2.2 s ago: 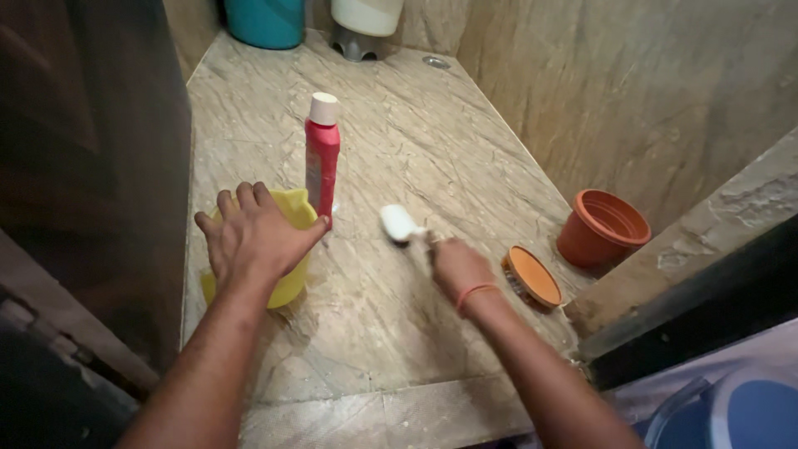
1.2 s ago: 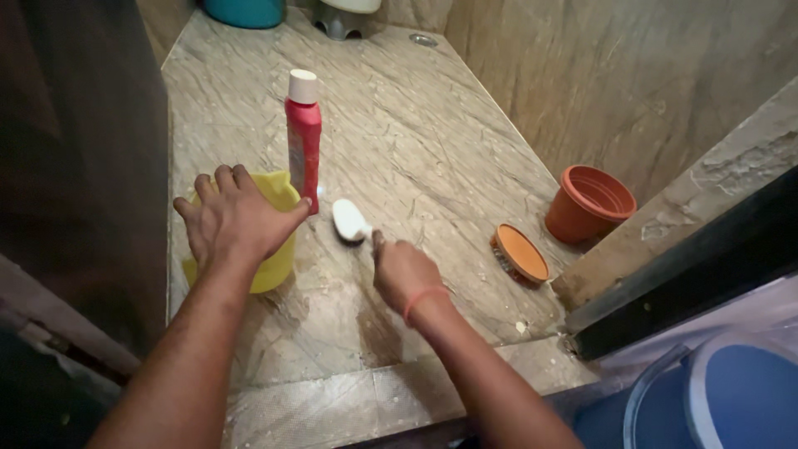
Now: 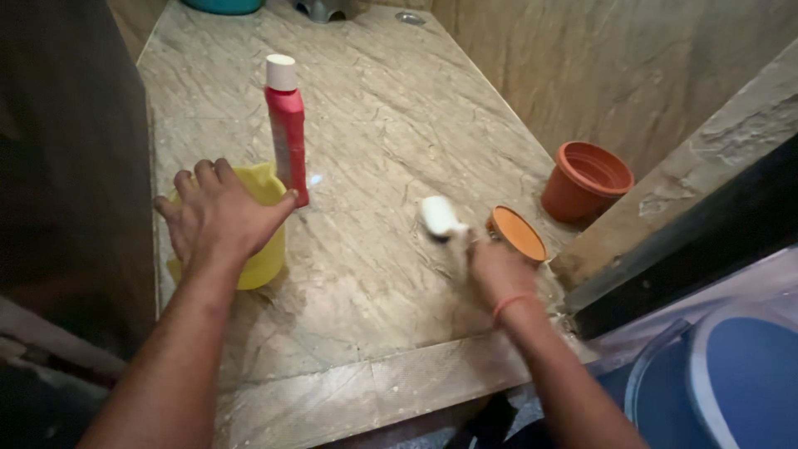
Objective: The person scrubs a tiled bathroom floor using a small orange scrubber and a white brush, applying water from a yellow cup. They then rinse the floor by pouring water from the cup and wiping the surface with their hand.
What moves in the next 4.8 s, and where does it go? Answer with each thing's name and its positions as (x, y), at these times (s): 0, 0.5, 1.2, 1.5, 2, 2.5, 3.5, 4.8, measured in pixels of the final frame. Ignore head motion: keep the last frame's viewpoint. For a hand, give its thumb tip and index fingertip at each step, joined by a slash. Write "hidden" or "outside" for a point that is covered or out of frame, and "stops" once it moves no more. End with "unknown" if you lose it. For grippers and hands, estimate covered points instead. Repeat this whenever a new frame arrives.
white long-handled brush: (446, 224) (411, 254) (476, 256) (447, 271) (455, 238) (413, 221) (423, 176) (416, 187)
yellow plastic cup: (249, 231) (251, 232) (251, 233) (253, 232) (256, 235) (262, 234) (242, 234) (262, 242)
left hand: (298, 201)/(216, 167) (304, 202)/(218, 164) (300, 203)/(218, 168) (300, 203)/(220, 169) (301, 203)/(225, 163) (305, 200)/(232, 162) (291, 199)/(223, 169) (305, 205)/(233, 160)
right hand: (471, 239)/(476, 258) (449, 283)/(443, 269) (496, 280)/(499, 295) (480, 323)/(476, 305) (481, 271)/(478, 253) (442, 249)/(435, 230) (438, 182)/(445, 199) (435, 201)/(433, 194)

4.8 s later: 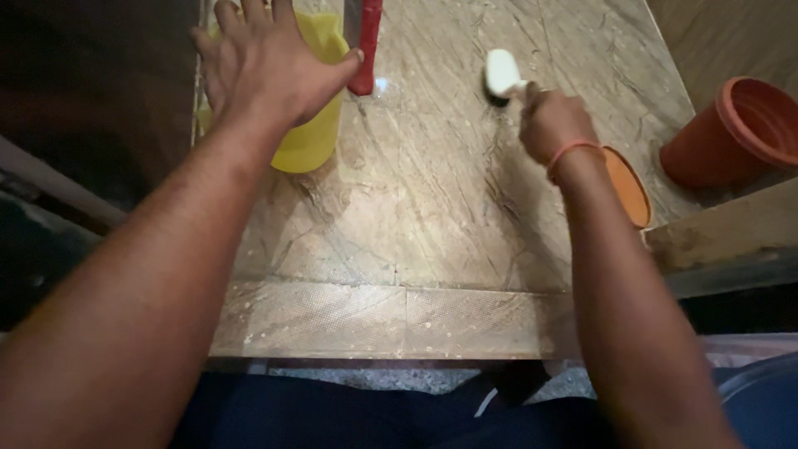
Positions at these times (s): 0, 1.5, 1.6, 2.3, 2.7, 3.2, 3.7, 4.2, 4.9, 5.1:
white long-handled brush: (509, 81) (510, 64) (468, 57) (494, 67) (492, 93) (495, 133) (507, 86) (519, 7) outside (568, 6)
yellow plastic cup: (297, 106) (288, 94) (285, 97) (279, 97) (274, 106) (259, 105) (252, 63) (252, 23) (255, 19) (278, 9)
left hand: (361, 65)/outside (349, 57)/outside (352, 59)/outside (350, 58)/outside (343, 54)/outside (325, 48)/outside outside outside outside outside
right hand: (530, 106)/(528, 97) (525, 77)/(528, 88) (490, 84)/(491, 87) (516, 88)/(515, 88) (513, 122)/(509, 109) (522, 173)/(517, 155) (531, 120)/(528, 102) (542, 28)/(544, 34) (573, 12)/(560, 8) (613, 51)/(584, 27)

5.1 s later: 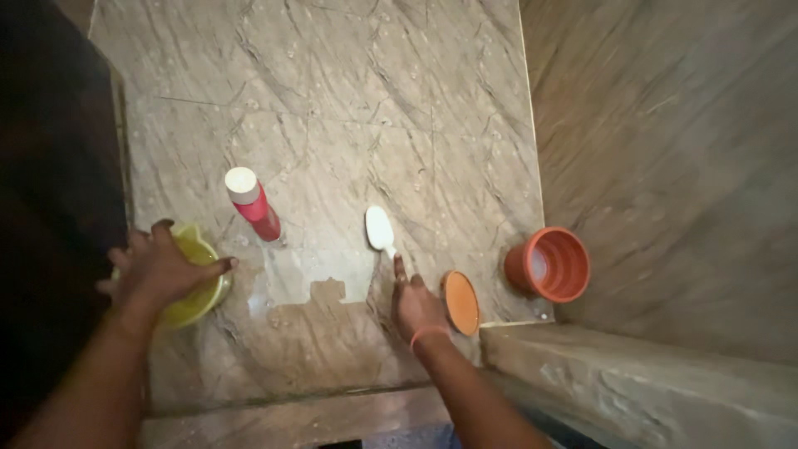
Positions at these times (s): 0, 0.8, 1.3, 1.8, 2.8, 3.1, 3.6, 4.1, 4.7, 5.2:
white long-handled brush: (385, 241) (454, 226) (450, 235) (454, 237) (493, 176) (533, 143) (568, 138) (577, 133) stops
yellow plastic cup: (187, 282) (178, 300) (305, 287) (385, 241) (408, 252) (401, 248) (395, 244) (388, 248) (380, 253) (425, 221)
orange oval scrubber: (460, 302) (460, 302) (460, 302) (460, 302) (460, 302) (460, 302) (460, 302) (460, 302) (461, 255) (446, 228)
left hand: (234, 268)/(165, 226) (165, 331)/(143, 342) (278, 289)/(258, 274) (375, 239)/(348, 222) (379, 268)/(353, 237) (376, 265)/(352, 236) (371, 262)/(348, 236) (367, 266)/(345, 242) (359, 269)/(336, 246) (440, 218)/(417, 210)
right hand: (402, 285)/(397, 252) (444, 281)/(440, 278) (443, 307)/(435, 304) (447, 305)/(435, 296) (468, 247)/(473, 241) (510, 219)/(514, 207) (565, 201)/(574, 198) (540, 195)/(539, 195) (457, 260)/(480, 250) (453, 241)/(470, 214)

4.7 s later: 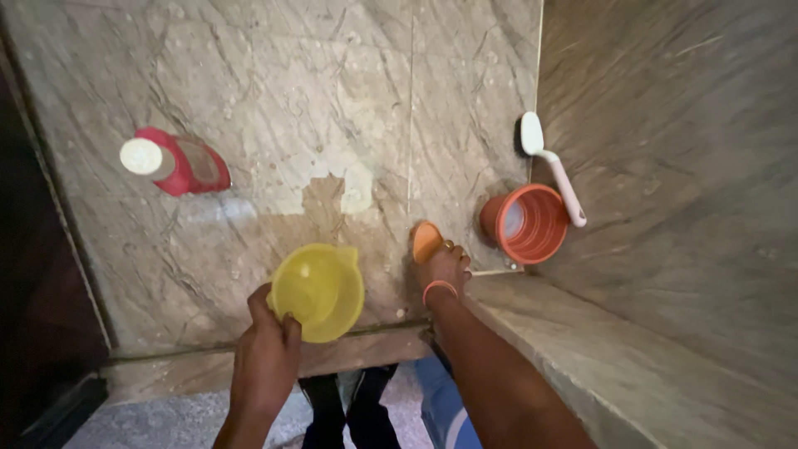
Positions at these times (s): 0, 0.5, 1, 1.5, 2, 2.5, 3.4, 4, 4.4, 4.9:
yellow plastic cup: (317, 292) (364, 265) (342, 278) (372, 265) (337, 280) (341, 272) (259, 323) (108, 379) (123, 403) (258, 252)
orange oval scrubber: (428, 244) (411, 223) (416, 217) (419, 213) (446, 200) (486, 153) (500, 191) stops
red cleaner bottle with white cap: (178, 163) (178, 163) (178, 163) (178, 163) (178, 163) (178, 163) (178, 163) (197, 157) (277, 227) (336, 154)
left hand: (290, 316)/(267, 286) (380, 266)/(357, 250) (350, 275)/(327, 249) (352, 273)/(333, 240) (319, 287)/(301, 255) (323, 283)/(302, 252) (232, 358)/(197, 330) (72, 437)/(28, 408) (81, 443)/(51, 406) (229, 255)/(204, 224)
right hand: (420, 258)/(445, 247) (415, 241)/(436, 212) (409, 244)/(436, 207) (422, 237)/(438, 212) (441, 218)/(462, 187) (484, 165)/(509, 154) (282, 221)/(292, 168) (153, 180)/(176, 145) (278, 216)/(300, 206) (318, 174)/(343, 161)

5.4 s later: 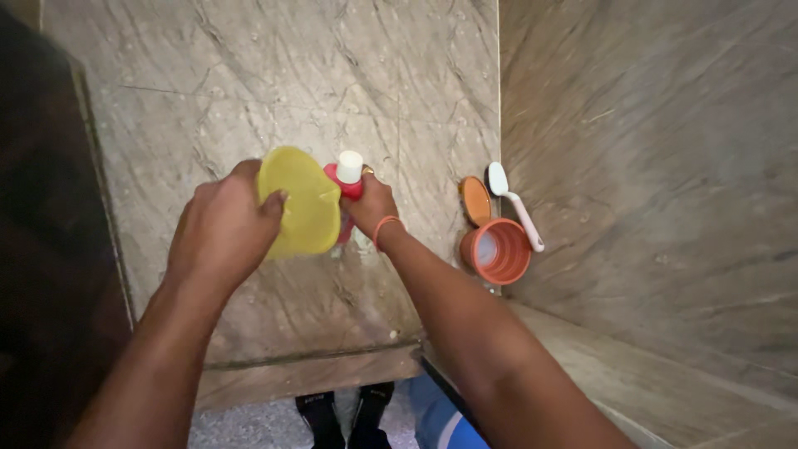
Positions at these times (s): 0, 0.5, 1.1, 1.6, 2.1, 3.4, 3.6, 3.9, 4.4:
yellow plastic cup: (299, 203) (287, 208) (274, 284) (281, 297) (278, 297) (238, 362) (222, 367) (175, 346) (153, 351)
red cleaner bottle with white cap: (345, 187) (356, 192) (401, 265) (440, 276) (461, 286) (487, 282) stops
left hand: (281, 194)/(259, 175) (261, 211)/(239, 176) (243, 302)/(218, 269) (252, 313)/(231, 281) (250, 316)/(229, 288) (225, 369)/(202, 342) (229, 357)/(208, 345) (137, 377)/(103, 351) (126, 363)/(93, 338)
right hand: (338, 193)/(351, 172) (349, 199)/(365, 180) (402, 277)/(415, 265) (463, 292)/(462, 265) (490, 288)/(482, 274) (329, 292)/(321, 297) (284, 295)/(269, 304) (246, 235)/(222, 243) (299, 217)/(289, 223)

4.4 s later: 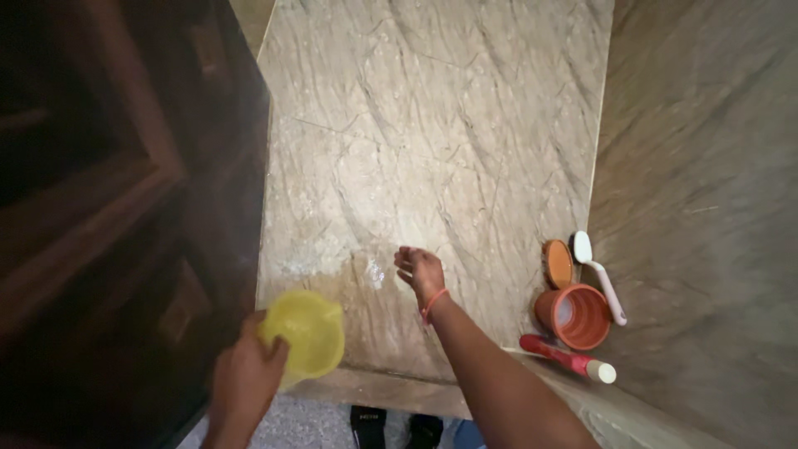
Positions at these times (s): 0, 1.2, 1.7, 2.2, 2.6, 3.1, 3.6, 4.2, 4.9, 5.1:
yellow plastic cup: (302, 334) (326, 276) (528, 155) (324, 221) (314, 271) (339, 130) (287, 267) (509, 111) (272, 245) (254, 260)
left hand: (285, 338)/(262, 311) (302, 279)/(276, 240) (510, 143)/(481, 106) (289, 244)/(259, 206) (301, 268)/(275, 239) (296, 152)/(257, 120) (257, 288)/(227, 258) (485, 107)/(454, 52) (226, 269)/(205, 217) (209, 277)/(189, 231)
right hand: (412, 249)/(399, 250) (497, 215)/(474, 212) (506, 142)/(476, 133) (523, 117)/(515, 121) (455, 188)/(436, 196) (427, 31)/(394, 30) (442, 192)/(440, 188) (521, 113)/(503, 108) (566, 198)/(551, 198) (550, 209)/(544, 208)

